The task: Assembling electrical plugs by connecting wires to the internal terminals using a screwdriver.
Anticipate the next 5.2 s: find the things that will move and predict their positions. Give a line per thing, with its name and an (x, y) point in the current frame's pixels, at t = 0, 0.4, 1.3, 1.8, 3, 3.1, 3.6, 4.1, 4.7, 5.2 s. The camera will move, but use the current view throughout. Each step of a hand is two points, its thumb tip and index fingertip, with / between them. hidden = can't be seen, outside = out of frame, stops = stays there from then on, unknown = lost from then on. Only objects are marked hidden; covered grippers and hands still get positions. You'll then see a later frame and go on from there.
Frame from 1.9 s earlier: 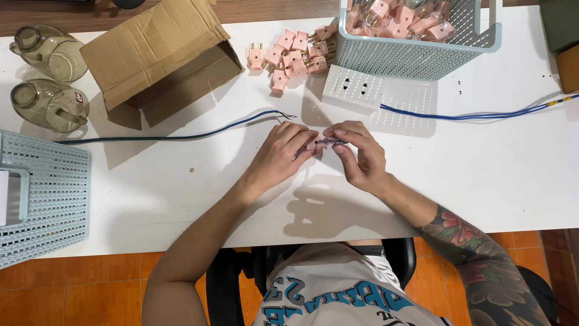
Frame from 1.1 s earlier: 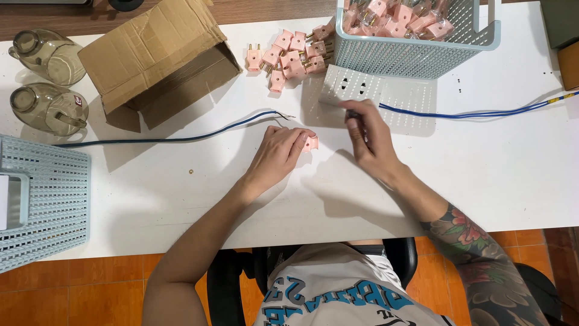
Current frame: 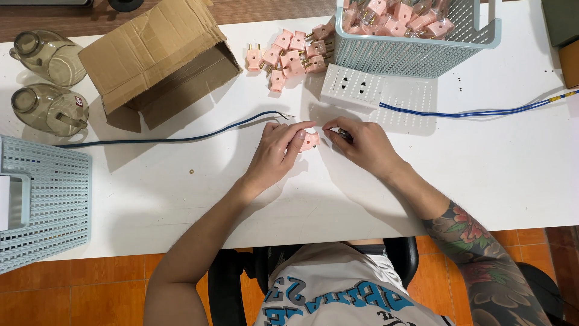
clear-handled tester screwdriver: (344, 134) (342, 136) (335, 145) (333, 144) (342, 138) (341, 139) (342, 144) (342, 145) (338, 148) (339, 148)
left hand: (304, 135)/(315, 124) (305, 136)/(314, 124) (304, 135)/(313, 121) (302, 132)/(312, 118) (315, 144)/(315, 121) (314, 146)/(314, 123) (313, 146)/(312, 121) (304, 142)/(313, 122) (310, 143)/(323, 133) (308, 143)/(322, 128)
right hand: (330, 135)/(328, 129) (328, 136)/(326, 130) (320, 144)/(319, 138) (320, 143)/(320, 139) (323, 142)/(320, 119) (321, 143)/(319, 123) (317, 149)/(323, 138) (316, 151)/(322, 136) (316, 158)/(315, 132) (314, 160)/(314, 134)

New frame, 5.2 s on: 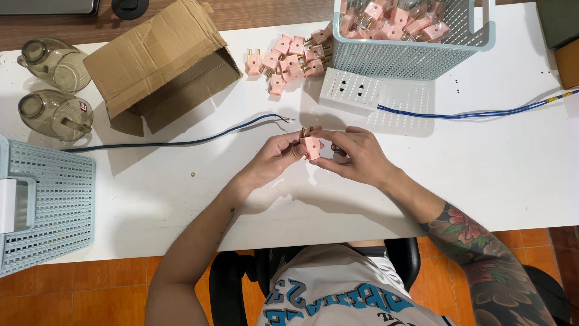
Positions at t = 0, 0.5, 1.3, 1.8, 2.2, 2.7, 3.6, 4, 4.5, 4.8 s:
pink plug body with brass pins: (308, 148) (309, 146) (306, 143) (295, 132) (285, 124) (265, 122) (261, 127) (261, 127) (265, 129) (290, 141)
pink plug cover: (312, 148) (313, 145) (324, 130) (329, 119) (331, 123) (329, 133) (319, 136) (300, 138) (297, 136) (319, 125)
clear-handled tester screwdriver: (338, 149) (339, 148) (352, 142) (357, 126) (353, 125) (351, 127) (342, 136) (326, 143) (321, 142) (340, 131)
left hand: (307, 144)/(321, 129) (305, 142)/(318, 124) (310, 142)/(316, 123) (301, 133)/(304, 112) (298, 133)/(292, 106) (277, 124)/(279, 107) (273, 127)/(278, 118) (271, 128)/(275, 120) (275, 130)/(280, 113) (297, 148)/(296, 118)
right hand: (314, 161)/(314, 135) (315, 160)/(315, 135) (329, 134)/(327, 127) (335, 120)/(340, 121) (334, 118)/(340, 120) (335, 124)/(341, 129) (320, 143)/(324, 129) (305, 144)/(302, 134) (301, 143)/(299, 130) (321, 137)/(319, 120)

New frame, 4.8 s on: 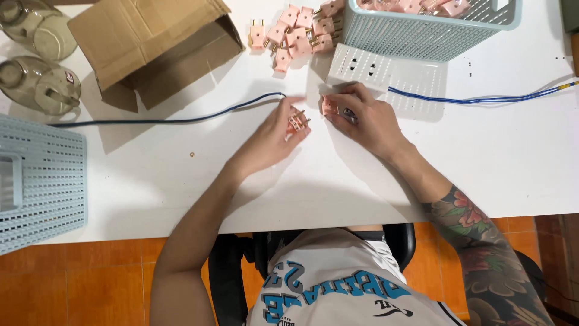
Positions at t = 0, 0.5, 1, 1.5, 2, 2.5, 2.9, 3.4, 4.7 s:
pink plug body with brass pins: (297, 122) (313, 136) (316, 133) (320, 133) (319, 134) (319, 135) (328, 136) stops
clear-handled tester screwdriver: (349, 113) (351, 102) (381, 97) (357, 111) (346, 120) (337, 129) (338, 128) (337, 133) (337, 134)
left hand: (304, 130)/(304, 98) (321, 147)/(321, 127) (324, 145)/(325, 122) (326, 145)/(323, 124) (325, 142)/(321, 128) (323, 141)/(322, 131) stops
right hand: (329, 119)/(327, 101) (338, 113)/(336, 90) (371, 100)/(373, 73) (366, 117)/(361, 95) (345, 127)/(343, 110) (334, 134)/(334, 118) (343, 129)/(331, 116) (345, 133)/(332, 125) (340, 136)/(335, 121)

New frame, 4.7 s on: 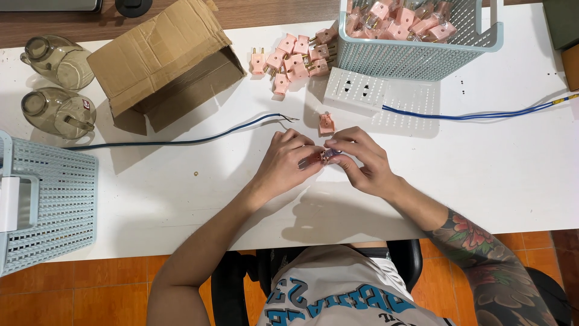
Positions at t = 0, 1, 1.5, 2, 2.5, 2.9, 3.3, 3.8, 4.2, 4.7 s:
clear-handled tester screwdriver: (332, 154) (331, 155) (348, 141) (349, 131) (340, 139) (338, 140) (337, 142) (333, 149) (335, 148) (337, 138)
left hand: (322, 160)/(323, 152) (323, 161)/(322, 151) (312, 149)/(312, 137) (282, 147)/(282, 141) (314, 164)/(311, 143) (319, 165)/(319, 150) (318, 164)/(317, 152) (317, 165)/(317, 153) (318, 165)/(317, 153) (315, 160)/(314, 152)
right hand: (334, 155)/(329, 142) (332, 158)/(325, 140) (350, 147)/(356, 124) (353, 133)/(358, 110) (338, 143)/(342, 122) (335, 144)/(340, 124) (339, 144)/(333, 125) (334, 153)/(330, 137) (341, 149)/(333, 135) (334, 141)/(336, 120)

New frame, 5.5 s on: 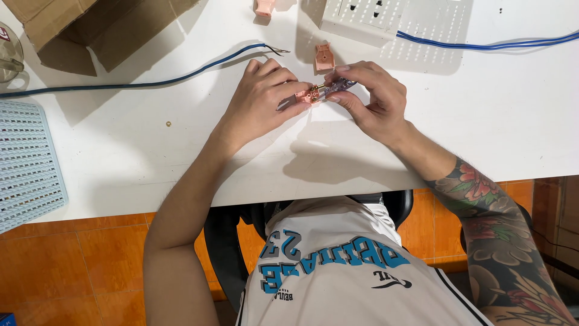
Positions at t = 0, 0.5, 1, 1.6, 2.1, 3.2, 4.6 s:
clear-handled tester screwdriver: (337, 86) (335, 88) (331, 96) (335, 98) (331, 101) (350, 41) (323, 53)
left hand: (310, 95)/(306, 93) (307, 104)/(308, 90) (308, 106)/(306, 91) (307, 107)/(307, 91) (307, 106)/(308, 91) (257, 50)/(254, 40) (282, 69)/(278, 80)
right hand: (331, 94)/(339, 72) (331, 95)/(339, 72) (329, 104)/(326, 80) (341, 99)/(329, 81) (331, 105)/(326, 84) (360, 51)/(359, 52) (339, 65)/(335, 52)

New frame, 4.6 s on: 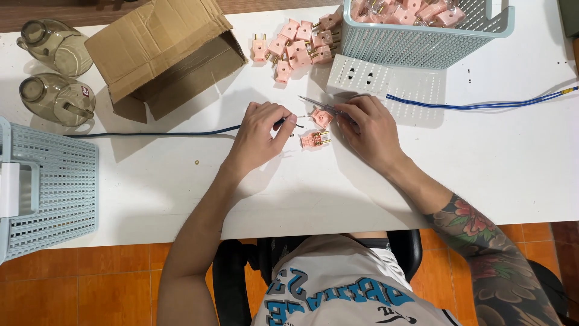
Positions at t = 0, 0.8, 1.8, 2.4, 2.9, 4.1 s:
dark blue cable with stripped ends: (183, 134) (184, 137) (183, 138) (188, 137) (188, 138) (181, 149)
left hand: (295, 118)/(291, 127) (309, 136)/(301, 142) (308, 136)/(302, 142) (303, 126)/(299, 130) (307, 130)/(304, 134) (298, 124)/(294, 131)
right hand: (340, 117)/(337, 108) (318, 138)/(318, 132) (322, 134)/(322, 131) (316, 138)/(321, 128) (320, 135)/(320, 132) (312, 291)/(298, 293)

